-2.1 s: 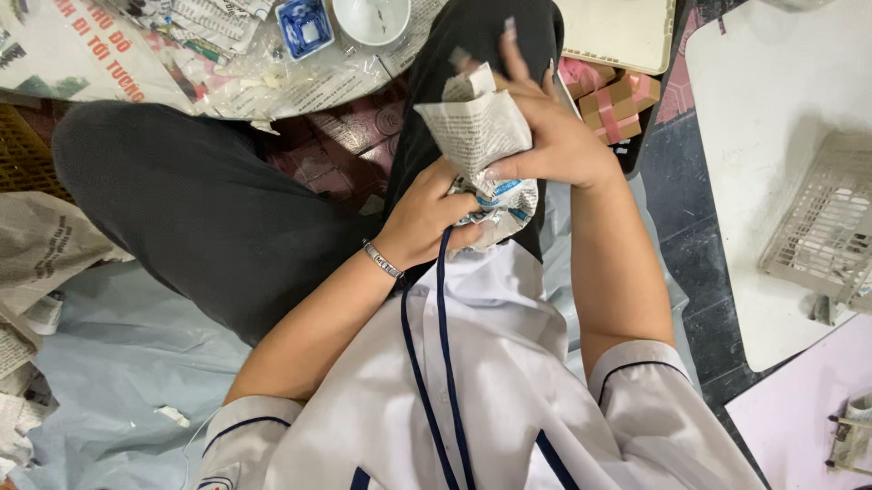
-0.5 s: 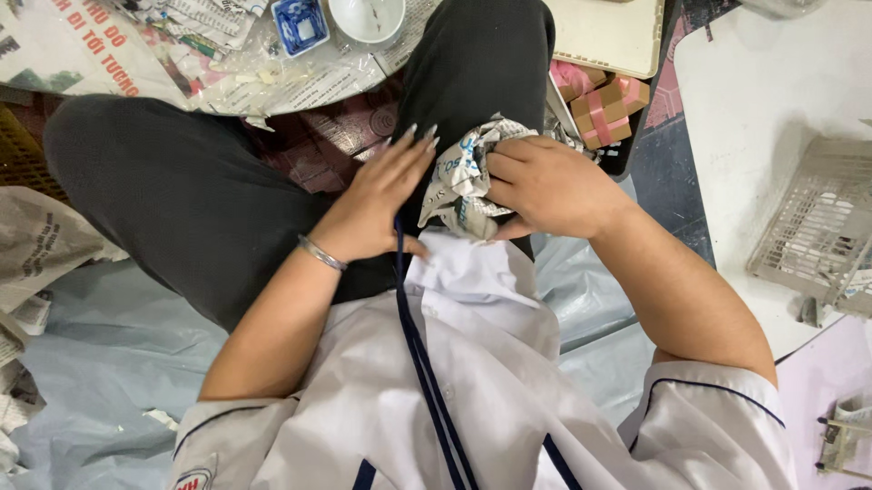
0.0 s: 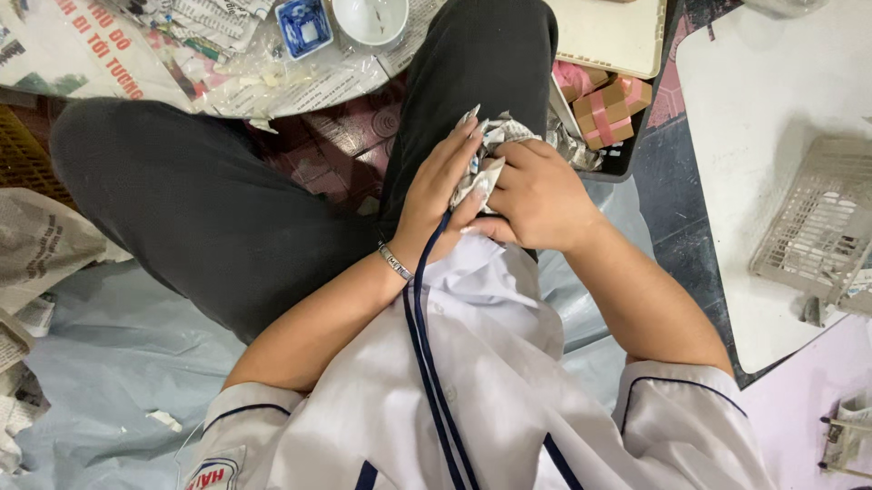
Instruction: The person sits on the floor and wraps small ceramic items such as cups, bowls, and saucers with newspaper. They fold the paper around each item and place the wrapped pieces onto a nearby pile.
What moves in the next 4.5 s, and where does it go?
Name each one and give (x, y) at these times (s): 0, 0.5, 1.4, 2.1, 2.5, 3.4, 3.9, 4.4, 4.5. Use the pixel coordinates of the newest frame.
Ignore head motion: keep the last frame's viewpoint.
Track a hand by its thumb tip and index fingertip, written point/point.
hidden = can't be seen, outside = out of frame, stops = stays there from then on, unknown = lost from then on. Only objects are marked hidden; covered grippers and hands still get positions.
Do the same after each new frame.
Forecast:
newspaper-wrapped cup: (490, 166) (501, 166) (473, 169) (465, 175) (482, 167) (480, 161) (483, 161) (527, 155) (516, 161)
left hand: (479, 190)/(474, 133) (464, 167)/(485, 116) (455, 167)/(490, 82) (444, 152)/(449, 110) (449, 134)/(457, 101) (417, 136)/(444, 86) (468, 126)/(477, 120) (476, 209)/(455, 97) (484, 238)/(453, 115)
right hand: (470, 235)/(483, 194) (494, 237)/(533, 202) (465, 226)/(461, 180) (454, 229)/(470, 191) (464, 219)/(463, 164) (464, 194)/(478, 138) (462, 200)/(484, 132) (591, 132)/(551, 94) (574, 131)/(523, 102)

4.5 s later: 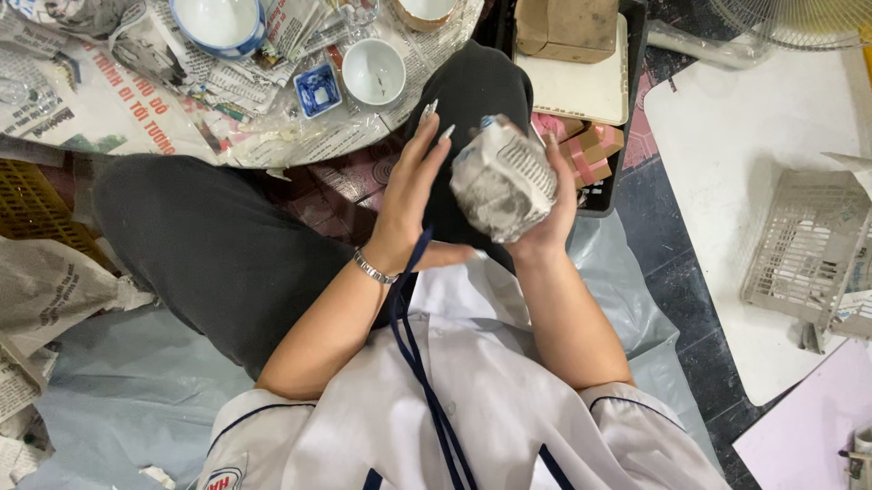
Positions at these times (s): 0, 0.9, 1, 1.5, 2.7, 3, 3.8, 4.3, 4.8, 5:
newspaper-wrapped cup: (503, 181) (427, 184) (418, 181) (321, 16) outside outside hidden hidden hidden hidden
blue and white ceramic bowl: (218, 19) (218, 19) (218, 19) (218, 19) (218, 19) (218, 19) (218, 19) (209, 2) outside outside
left hand: (477, 247)/(445, 141) (440, 236)/(404, 123) (423, 236)/(388, 112) (64, 104)/(46, 1) outside outside outside (231, 104)/(209, 116) (252, 105)/(226, 128) (247, 97)/(219, 123)
right hand: (551, 153)/(505, 130) (477, 158)/(435, 129) (469, 155)/(428, 128) outside outside outside (259, 83)/(234, 31) (265, 79)/(234, 19) (306, 68)/outside (319, 38)/(282, 1)

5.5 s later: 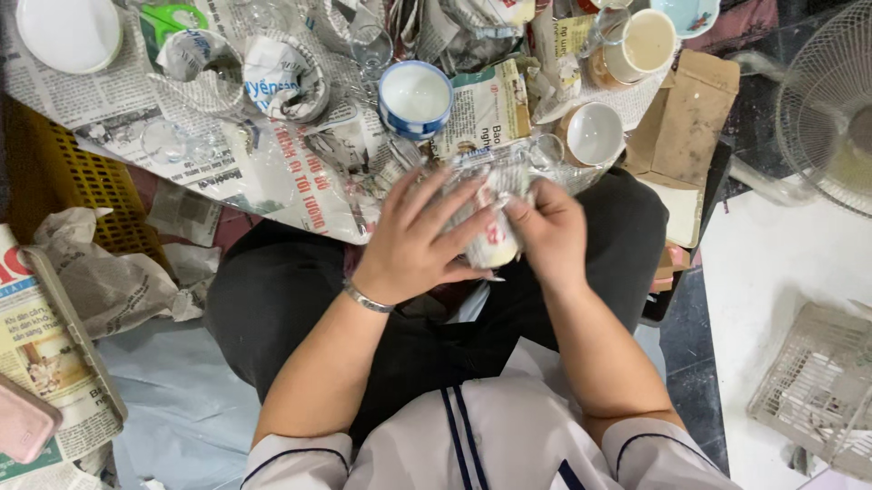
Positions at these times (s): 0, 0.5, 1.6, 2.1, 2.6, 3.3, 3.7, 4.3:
folded newspaper sheet: (490, 225) (510, 254) (463, 211) (529, 216) (506, 191) (531, 227) (550, 247) (639, 325)
left hand: (482, 264)/(480, 204) (493, 275)/(503, 207) (389, 181)/(418, 143) (462, 216)/(474, 178) (429, 199)/(409, 146) (463, 221)/(463, 198) (440, 225)/(438, 220) (498, 316)/(497, 258)
right hand: (516, 196)/(516, 205) (535, 242)/(505, 240) (482, 263)/(491, 239) (528, 239)/(547, 208) (503, 235)/(491, 225) (528, 268)/(520, 249) (641, 267)/(633, 248) (666, 297)/(664, 282)

